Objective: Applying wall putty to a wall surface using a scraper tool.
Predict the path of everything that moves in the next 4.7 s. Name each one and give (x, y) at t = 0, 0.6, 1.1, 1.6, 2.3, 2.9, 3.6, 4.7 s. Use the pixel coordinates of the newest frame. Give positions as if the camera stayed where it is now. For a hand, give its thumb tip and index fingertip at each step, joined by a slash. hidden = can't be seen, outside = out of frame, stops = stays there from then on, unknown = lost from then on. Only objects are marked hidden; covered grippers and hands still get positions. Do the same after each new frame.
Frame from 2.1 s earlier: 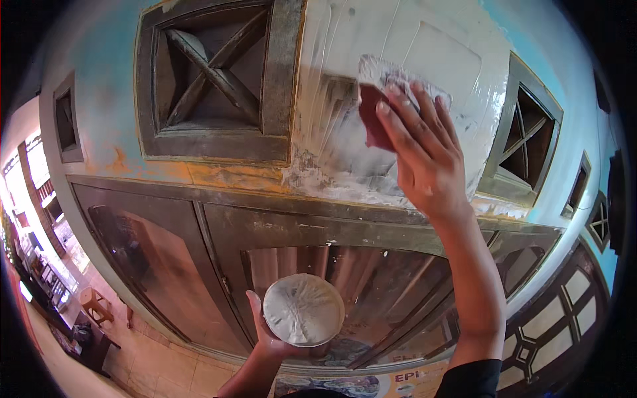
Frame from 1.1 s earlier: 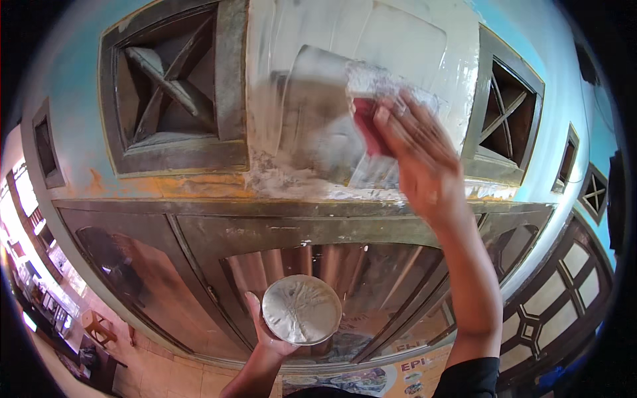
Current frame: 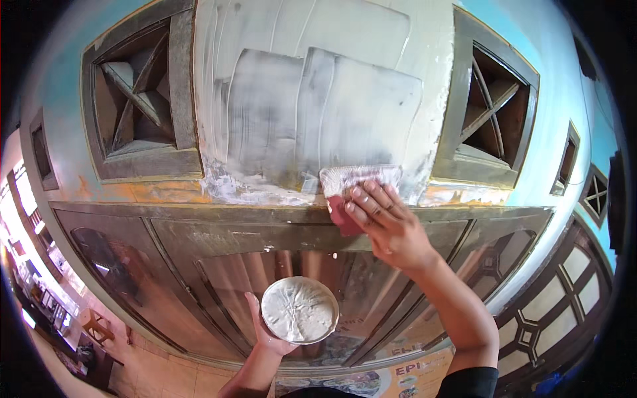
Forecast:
red putty scraper: (358, 197) (381, 174) (398, 99) (378, 194) (342, 200) (328, 225) (311, 216) (277, 172)
round tub of white putty: (300, 310) (308, 315) (313, 316) (311, 320) (310, 321) (308, 322) (290, 315) (280, 318)
left hand: (243, 296)/(296, 284) (252, 303)/(305, 288) (254, 307)/(304, 293) (256, 313)/(304, 296) (255, 314)/(302, 296) (253, 316)/(301, 299) (231, 307)/(287, 290) (225, 303)/(279, 288)
right hand: (373, 228)/(349, 203) (391, 203)/(371, 178) (411, 131)/(393, 96) (405, 218)/(385, 191) (368, 234)/(348, 199) (344, 255)/(324, 223) (328, 252)/(305, 220) (287, 208)/(262, 180)

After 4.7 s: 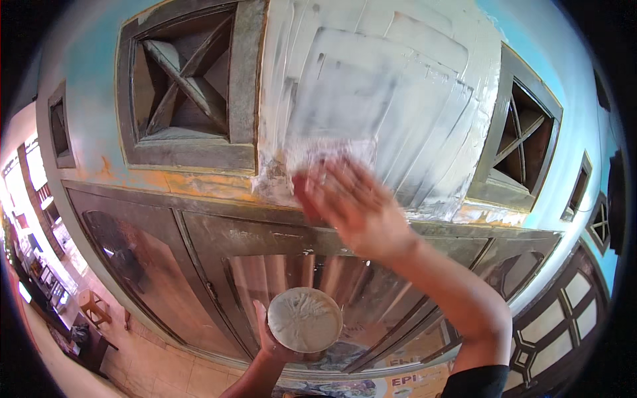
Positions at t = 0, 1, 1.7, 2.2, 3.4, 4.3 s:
red putty scraper: (330, 177) (376, 282) (369, 335) (373, 349) (343, 366) (382, 360)
round tub of white putty: (305, 320) (326, 327) (330, 341) (327, 348) (321, 352) (347, 357)
left hand: (250, 301)/(307, 290) (276, 308)/(325, 303) (279, 320)/(330, 312) (278, 323)/(329, 320) (276, 319)/(326, 322) (304, 327)/(350, 327)
right hand: (334, 213)/(315, 183) (393, 305)/(386, 281) (385, 352)/(384, 346) (384, 363)/(381, 352) (353, 384)/(348, 372) (392, 376)/(383, 369)

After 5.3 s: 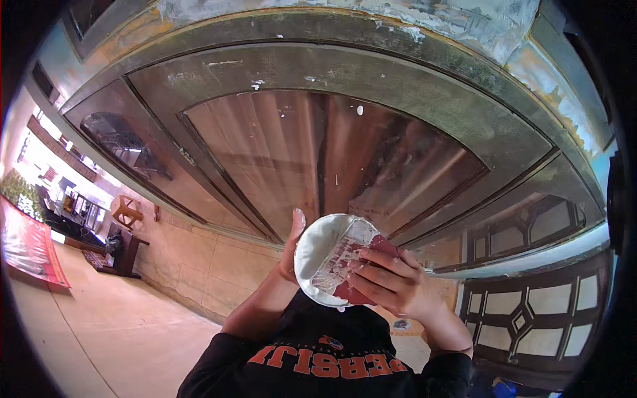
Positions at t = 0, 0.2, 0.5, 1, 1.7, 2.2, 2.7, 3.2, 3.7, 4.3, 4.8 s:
red putty scraper: (355, 264) (359, 262) (365, 264) (378, 262) (384, 262) hidden hidden hidden hidden hidden hidden
round tub of white putty: (337, 260) (336, 259) (342, 256) (348, 245) (346, 206) (331, 179) (288, 173) (282, 182) (277, 186) (276, 185) (252, 137)
left hand: (290, 209)/(353, 220) (291, 207)/(352, 217) (293, 206)/(352, 216) (288, 200)/(348, 204) (264, 156)/(351, 154) (242, 134)/(329, 125) (200, 133)/(297, 120) (208, 145)/(289, 136) (204, 152)/(286, 141) (203, 147)/(282, 137) (162, 105)/(224, 63)
right hand: (368, 293)/(354, 279) (375, 293)/(360, 277) (381, 299)/(367, 279) (392, 290)/(380, 273) (414, 316)/(398, 268) unknown

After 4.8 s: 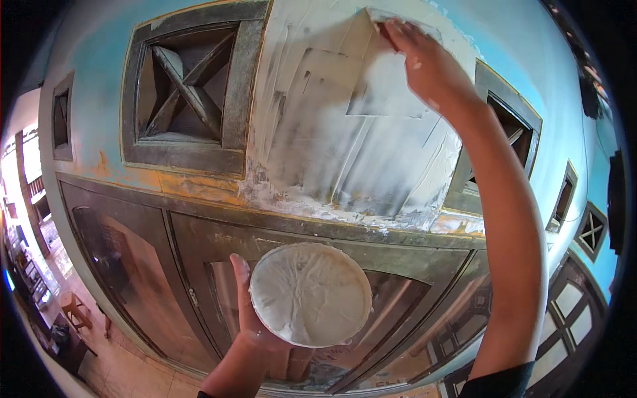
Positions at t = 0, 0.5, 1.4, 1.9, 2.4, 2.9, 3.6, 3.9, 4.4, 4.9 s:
red putty scraper: (400, 32) (402, 67) (437, 94) (436, 131) (378, 225) (420, 160) (419, 138) (397, 190) (396, 164) (420, 38)
round tub of white putty: (311, 295) (287, 297) (279, 305) (284, 309) (290, 313) (290, 309) (290, 305) (293, 298) stops
left hand: (225, 260)/(297, 249) (211, 264)/(276, 258) (199, 274)/(260, 262) unknown
right hand: (409, 55)/(390, 24) (409, 101)/(392, 68) (435, 126)/(424, 89) (433, 165)/(423, 124) (379, 252)/(369, 222) (414, 192)/(408, 156) (405, 169)/(402, 132) (390, 225)/(383, 186) (385, 200)/(379, 164) (406, 63)/(400, 34)

